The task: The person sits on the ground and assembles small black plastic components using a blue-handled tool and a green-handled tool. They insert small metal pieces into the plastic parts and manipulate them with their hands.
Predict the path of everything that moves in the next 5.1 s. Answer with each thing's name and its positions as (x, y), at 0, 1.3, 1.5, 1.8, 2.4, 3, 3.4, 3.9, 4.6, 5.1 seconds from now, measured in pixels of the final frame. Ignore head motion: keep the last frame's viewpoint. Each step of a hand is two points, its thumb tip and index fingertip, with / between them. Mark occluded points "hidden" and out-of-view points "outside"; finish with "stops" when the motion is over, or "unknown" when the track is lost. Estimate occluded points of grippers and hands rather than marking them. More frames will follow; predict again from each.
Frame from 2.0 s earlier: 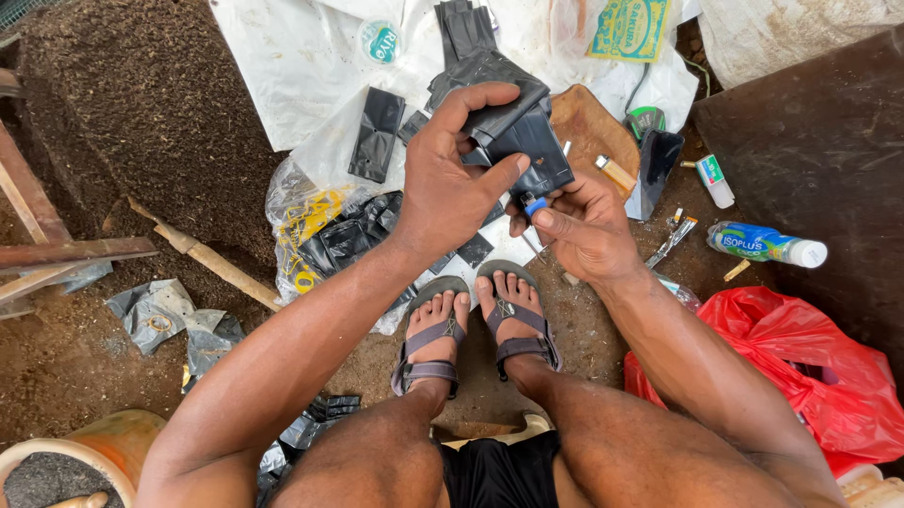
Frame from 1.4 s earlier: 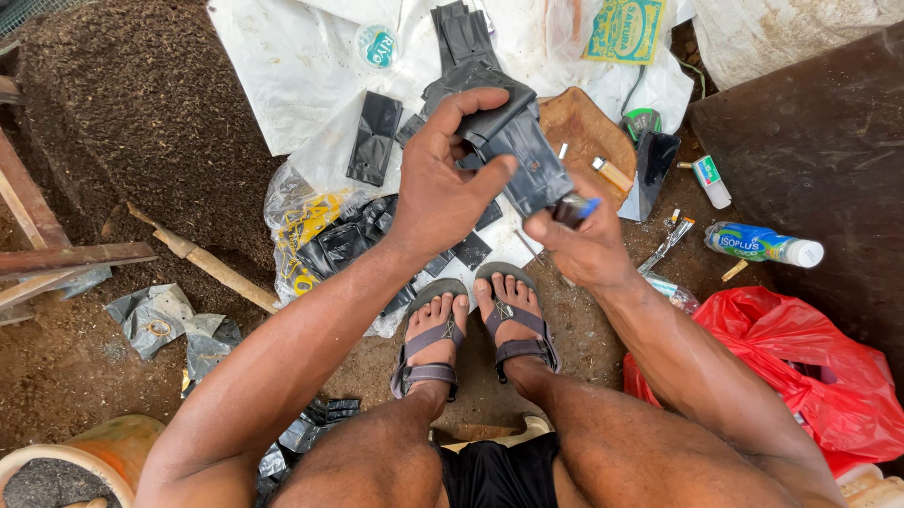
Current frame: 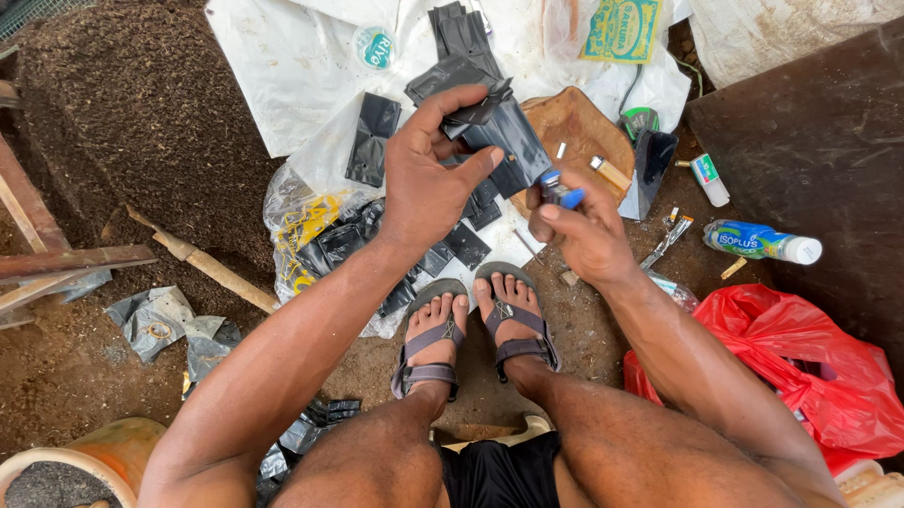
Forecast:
stack of black plastic bags: (497, 134) (514, 136) (507, 133) (507, 132) (507, 130) (517, 136) (510, 138) (536, 213) (498, 244) (491, 163)
small blue stapler: (561, 192) (536, 189) (547, 189) (552, 187) (539, 197) (526, 196) (577, 212) (602, 199) (547, 214) (536, 148)
left hand: (499, 153)/(485, 93) (512, 167)/(505, 103) (505, 163)/(496, 97) (504, 164)/(498, 98) (508, 161)/(496, 93) (516, 165)/(504, 98) (485, 209)/(525, 200) (484, 244)/(490, 236) (490, 248)/(493, 245) (444, 243)/(436, 240)
right hand: (547, 210)/(536, 189) (542, 202)/(535, 176) (552, 204)/(541, 172) (557, 199)/(550, 167) (542, 211)/(531, 173) (530, 209)/(526, 181) (610, 203)/(554, 175) (556, 203)/(553, 169) (513, 220)/(511, 205) (502, 158)/(511, 148)

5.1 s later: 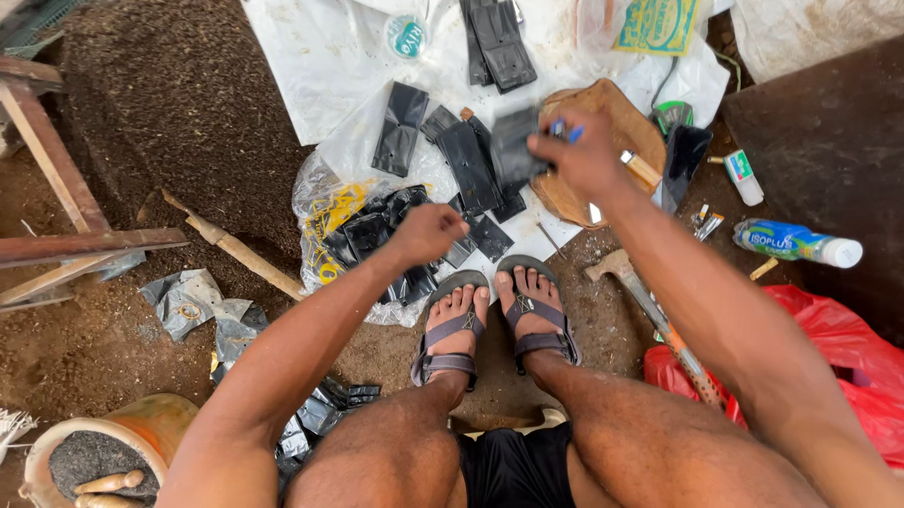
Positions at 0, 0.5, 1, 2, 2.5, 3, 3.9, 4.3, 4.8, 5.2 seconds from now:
stack of black plastic bags: (517, 145) (492, 169) (492, 169) (492, 169) hidden hidden hidden hidden hidden hidden
stack of black plastic bags: (400, 128) (400, 128) (457, 128) (708, 128) (853, 149) (887, 153) (811, 90) (714, 73) (641, 64) (604, 73)
small blue stapler: (564, 131) (546, 212) (527, 257) (540, 221) (580, 186) (607, 185) (622, 183) (614, 186) (580, 190) (583, 188)
left hand: (468, 228)/(459, 226) (441, 174)/(428, 171) (376, 159)/(353, 134) (468, 179)/(459, 136) (496, 149)/(453, 85) (535, 172)/(551, 157) (535, 148)/(553, 136) (547, 152)/(550, 121) (542, 160)/(545, 103) (555, 169)/(571, 112)
right hand: (528, 141)/(537, 131) (525, 214)/(526, 216) (513, 266)/(518, 260) (513, 223)/(509, 211) (544, 189)/(545, 174) (563, 185)/(572, 155) (583, 181)/(585, 180) (577, 182)/(582, 185) (581, 212)/(569, 166) (583, 203)/(578, 164)

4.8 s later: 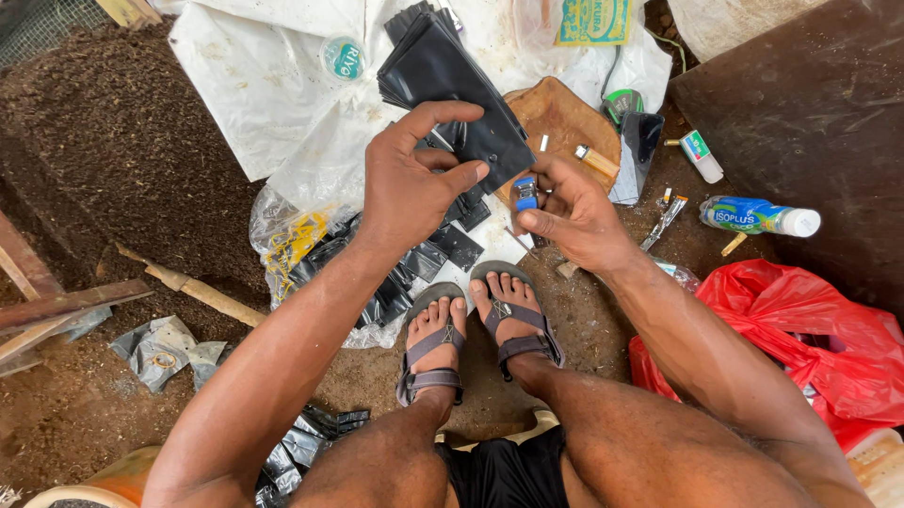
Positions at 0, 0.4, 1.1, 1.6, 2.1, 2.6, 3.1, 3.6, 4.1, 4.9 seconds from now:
stack of black plastic bags: (455, 102) (471, 102) (475, 104) (471, 104) (473, 108) (477, 109) (479, 107) (480, 113) (474, 140) (465, 146)
small blue stapler: (525, 195) (527, 192) (527, 186) (544, 185) (547, 177) (533, 200) (525, 200) (519, 200) (572, 180) (546, 200)
left hand: (483, 171)/(477, 115) (494, 179)/(498, 123) (499, 181)/(502, 130) (494, 184)/(495, 129) (496, 186)/(499, 133) (491, 172)/(498, 139) (490, 173)/(499, 138) (482, 178)/(495, 143) (465, 142)/(466, 106) (433, 133)/(433, 96)
right hand: (527, 216)/(513, 173) (528, 207)/(520, 170) (528, 201)/(521, 170) (548, 197)/(533, 167) (553, 192)/(541, 164) (539, 211)/(523, 186) (530, 212)/(515, 181) (521, 210)/(511, 183) (512, 193)/(533, 170) (503, 210)/(518, 208)

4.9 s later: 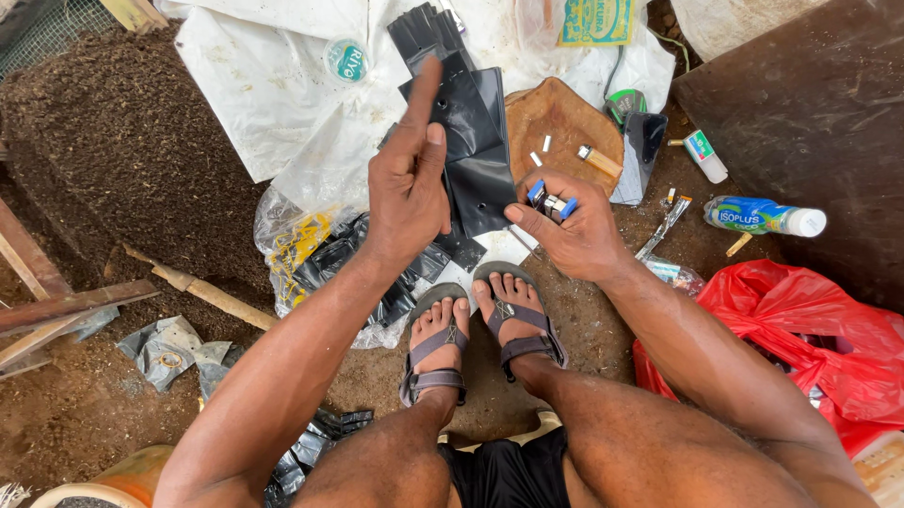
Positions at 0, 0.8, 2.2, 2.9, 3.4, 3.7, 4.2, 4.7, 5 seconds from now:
stack of black plastic bags: (470, 148) (463, 115) (473, 106) (468, 104) (467, 100) (478, 106) stops
small blue stapler: (551, 203) (575, 184) (528, 188) (545, 178) (530, 199) (520, 205) stops
left hand: (438, 135)/(438, 97) (485, 161)/(465, 103) (496, 172)/(482, 112) (490, 169)/(480, 109) (490, 165)/(476, 102) (502, 170)/(490, 106) stops
right hand: (507, 213)/(523, 211) (533, 190)/(536, 178) (528, 202)/(525, 175) (548, 194)/(542, 164) (534, 214)/(522, 173) (525, 219)/(519, 189) (522, 221)/(514, 189) (524, 215)/(518, 188) (518, 214)/(514, 191)

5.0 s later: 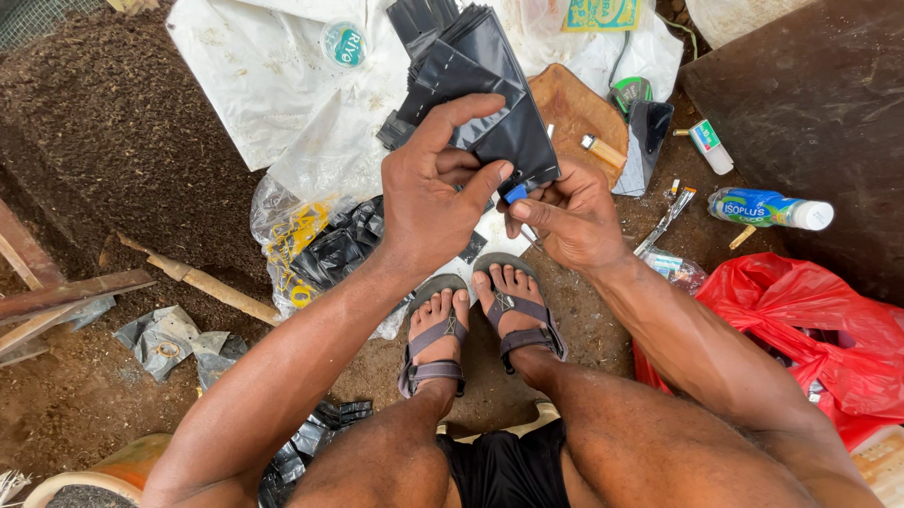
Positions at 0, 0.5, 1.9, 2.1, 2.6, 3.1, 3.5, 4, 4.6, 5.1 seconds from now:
stack of black plastic bags: (482, 99) (491, 113) (476, 130) (479, 125) (459, 96) (469, 98) (474, 100) (471, 101) (471, 107) (431, 156)
small blue stapler: (516, 193) (607, 179) (562, 186) (569, 186) (551, 183) (521, 198) (524, 191) (528, 194) (525, 190) (564, 196)
left hand: (506, 164)/(493, 100) (475, 182)/(487, 106) (479, 152)/(481, 116) (483, 159)/(483, 119) (487, 159)/(459, 90) (487, 168)/(475, 103) (493, 170)/(482, 106) (489, 169)/(475, 105) (491, 172)/(473, 108) (426, 162)/(427, 145)
right hand: (518, 206)/(515, 183) (549, 178)/(552, 176) (512, 192)/(541, 197) (527, 178)/(541, 190) (539, 200)/(526, 176) (526, 214)/(515, 180) (526, 208)/(518, 173) (533, 208)/(525, 173) (529, 205)/(519, 178) (550, 198)/(546, 172)

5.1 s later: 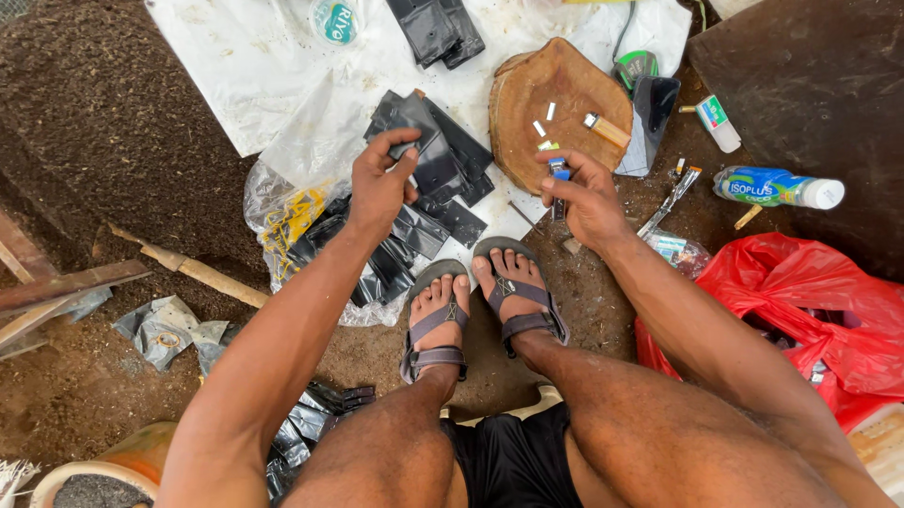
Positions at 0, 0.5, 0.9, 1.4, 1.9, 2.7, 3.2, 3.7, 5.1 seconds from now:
small blue stapler: (559, 183) (538, 208) (540, 204) (511, 221) (507, 205) (508, 222) (509, 231) (517, 220) (472, 165)
left hand: (417, 151)/(417, 133) (415, 163)/(398, 122) (423, 172)/(389, 113) (492, 230)/(479, 195) (492, 201)/(494, 197) (514, 214)/(508, 238) (501, 235)/(513, 243) (498, 236)/(513, 226) (461, 185)/(460, 176)
right hand: (545, 186)/(540, 159) (538, 219)/(532, 189) (534, 213)/(529, 187) (511, 223)/(514, 209) (520, 213)/(530, 206) (519, 229)/(513, 209) (524, 235)/(518, 223) (542, 218)/(537, 203) (543, 126)/(542, 115)

